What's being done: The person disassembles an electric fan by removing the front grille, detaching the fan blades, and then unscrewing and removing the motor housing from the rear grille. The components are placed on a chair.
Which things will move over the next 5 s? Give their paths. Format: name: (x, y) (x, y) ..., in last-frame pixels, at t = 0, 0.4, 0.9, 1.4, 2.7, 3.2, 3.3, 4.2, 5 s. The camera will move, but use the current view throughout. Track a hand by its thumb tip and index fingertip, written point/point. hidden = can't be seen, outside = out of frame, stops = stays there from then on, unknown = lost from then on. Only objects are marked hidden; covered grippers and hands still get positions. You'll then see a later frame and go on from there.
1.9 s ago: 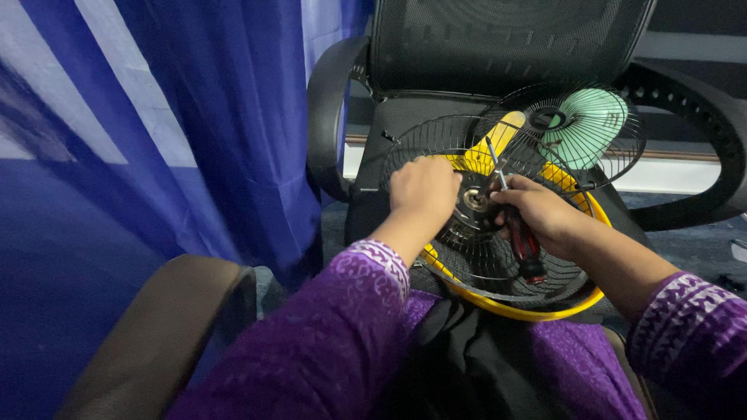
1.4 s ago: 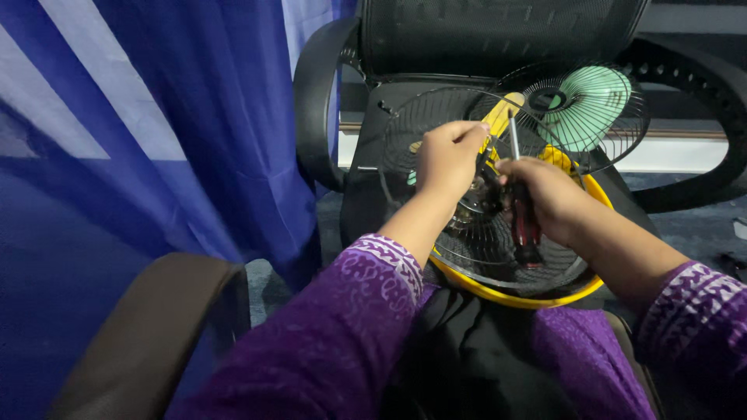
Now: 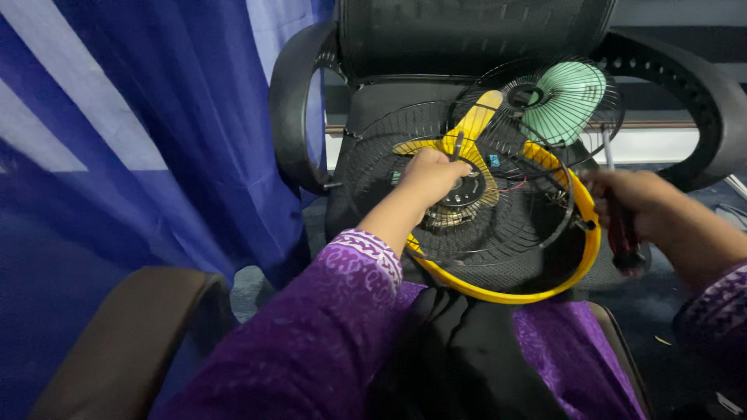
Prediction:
black wire rear fan grille: (459, 184) (458, 184) (459, 181) (456, 183) (453, 170) (512, 68) (532, 61) (529, 83) (525, 83)
red-handled screwdriver: (617, 210) (609, 226) (612, 224) (620, 177) (587, 200) (608, 162) (610, 157) (576, 164) (568, 190)
metal fan motor: (451, 210) (451, 210) (451, 210) (451, 210) (451, 210) (451, 210) (451, 210) (432, 172) (440, 179)
left hand: (467, 169)/(448, 170) (465, 175)/(445, 169) (465, 178)/(443, 166) (454, 183)/(452, 179) (398, 111)/(389, 94) (387, 127)/(380, 123) (418, 149)/(411, 134) (463, 189)/(451, 151) (457, 209)/(446, 149)
right hand: (587, 174)/(596, 188) (580, 199)/(583, 211) (582, 197)/(584, 209) (616, 140)/(597, 143) (565, 175)/(551, 186) (606, 123)/(590, 131) (614, 119)/(596, 127) (573, 126)/(574, 142) (558, 149)/(564, 157)

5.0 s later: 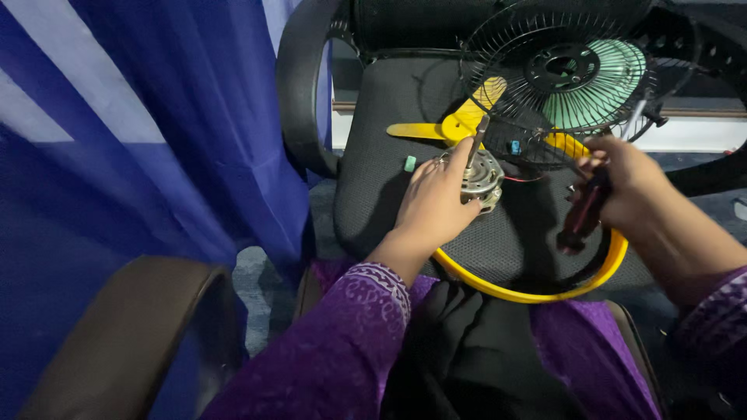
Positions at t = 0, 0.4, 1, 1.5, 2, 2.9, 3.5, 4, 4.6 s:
red-handled screwdriver: (596, 187) (556, 190) (557, 167) (540, 168) (530, 175) (600, 87) (591, 98) (567, 103) (578, 113)
right hand: (589, 141)/(595, 150) (550, 157)/(544, 162) (541, 143)/(542, 162) (521, 162)/(516, 169) (520, 196)/(541, 152) (567, 103)/(570, 92) (571, 107)/(571, 98) (548, 116)/(551, 108) (561, 119)/(566, 118)

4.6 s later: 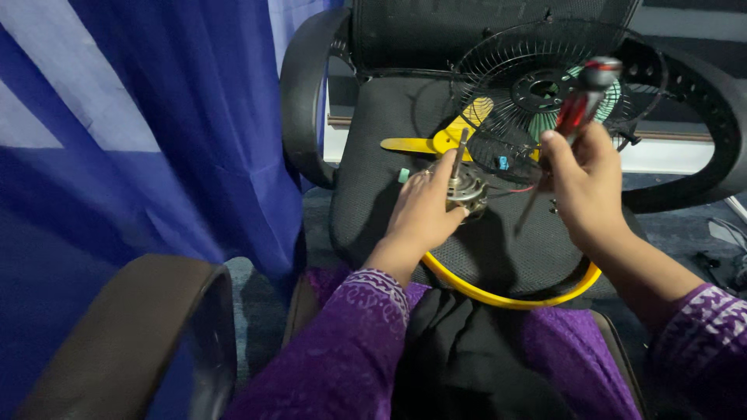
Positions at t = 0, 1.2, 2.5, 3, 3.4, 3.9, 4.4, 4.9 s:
red-handled screwdriver: (565, 131) (527, 224) (517, 199) (541, 196) stops
metal fan motor: (461, 191) (428, 183) (428, 184) (439, 194) (448, 202) (459, 211) (450, 208) (447, 201)
left hand: (463, 210)/(452, 147) (419, 189)/(386, 161) (421, 191)/(380, 161) (447, 181)/(381, 164) (449, 182)/(392, 189) (461, 196)/(414, 201) (466, 191)/(438, 167) (459, 179)/(436, 164)
right hand: (549, 137)/(553, 136) (517, 211)/(520, 216) (517, 196)/(514, 193) (481, 187)/(472, 187) (483, 181)/(475, 184) (487, 186)/(487, 202) (477, 184)/(474, 200) (481, 190)/(472, 195)

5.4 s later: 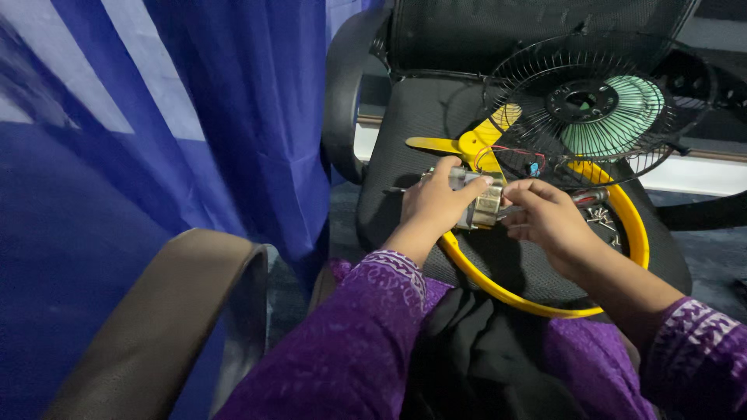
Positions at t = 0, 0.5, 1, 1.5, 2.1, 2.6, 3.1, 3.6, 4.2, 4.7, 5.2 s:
left hand: (486, 182)/(457, 160) (478, 196)/(450, 159) (494, 208)/(453, 150) (500, 214)/(468, 181) (496, 211)/(469, 185) (491, 215)/(465, 170) (488, 219)/(469, 186) stops
right hand: (514, 192)/(507, 194) (518, 191)/(507, 191) (519, 193)/(511, 193) (508, 188)/(511, 192) (507, 187)/(494, 178) (504, 192)/(494, 182) (502, 202)/(493, 184) (503, 202)/(494, 184) (510, 197)/(496, 182) (506, 199)/(495, 185) (503, 205)/(495, 183)

